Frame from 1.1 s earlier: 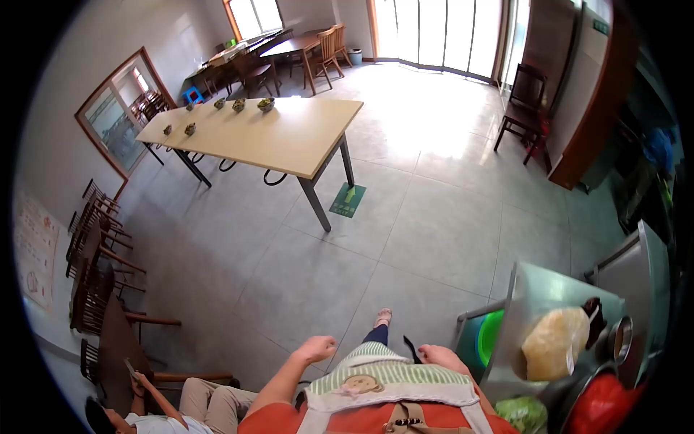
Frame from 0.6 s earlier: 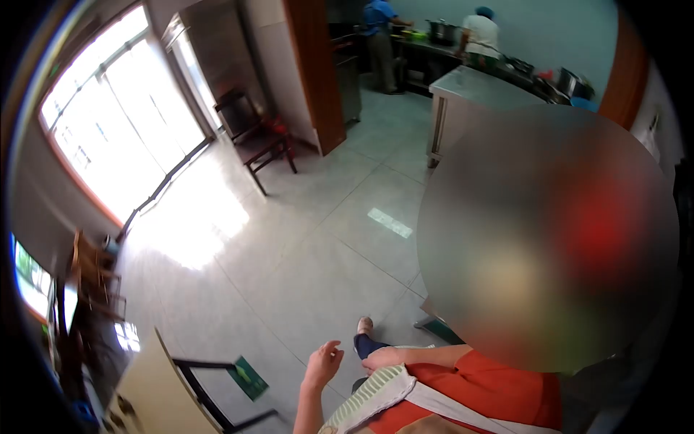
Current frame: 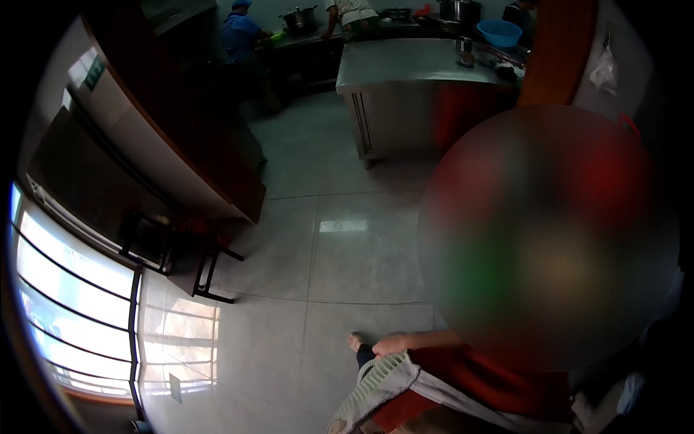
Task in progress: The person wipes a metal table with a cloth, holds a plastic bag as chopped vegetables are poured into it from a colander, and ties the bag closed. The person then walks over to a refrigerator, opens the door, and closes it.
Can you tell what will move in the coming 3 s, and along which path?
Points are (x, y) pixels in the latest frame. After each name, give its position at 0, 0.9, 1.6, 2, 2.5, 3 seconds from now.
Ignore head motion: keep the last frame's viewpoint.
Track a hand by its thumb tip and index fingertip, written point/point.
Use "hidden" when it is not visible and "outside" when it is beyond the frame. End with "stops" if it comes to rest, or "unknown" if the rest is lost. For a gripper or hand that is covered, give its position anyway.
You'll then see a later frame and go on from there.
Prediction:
left hand: (342, 409)/(344, 408) (308, 203)/(310, 205) (377, 69)/(380, 68) (411, 55)/(412, 53) (419, 56)/(419, 52) (419, 55)/(419, 52)
right hand: (375, 363)/(378, 357) (347, 181)/(350, 185) (387, 96)/(389, 100) (448, 59)/(446, 60) (481, 50)/(484, 57) (478, 43)/(480, 46)

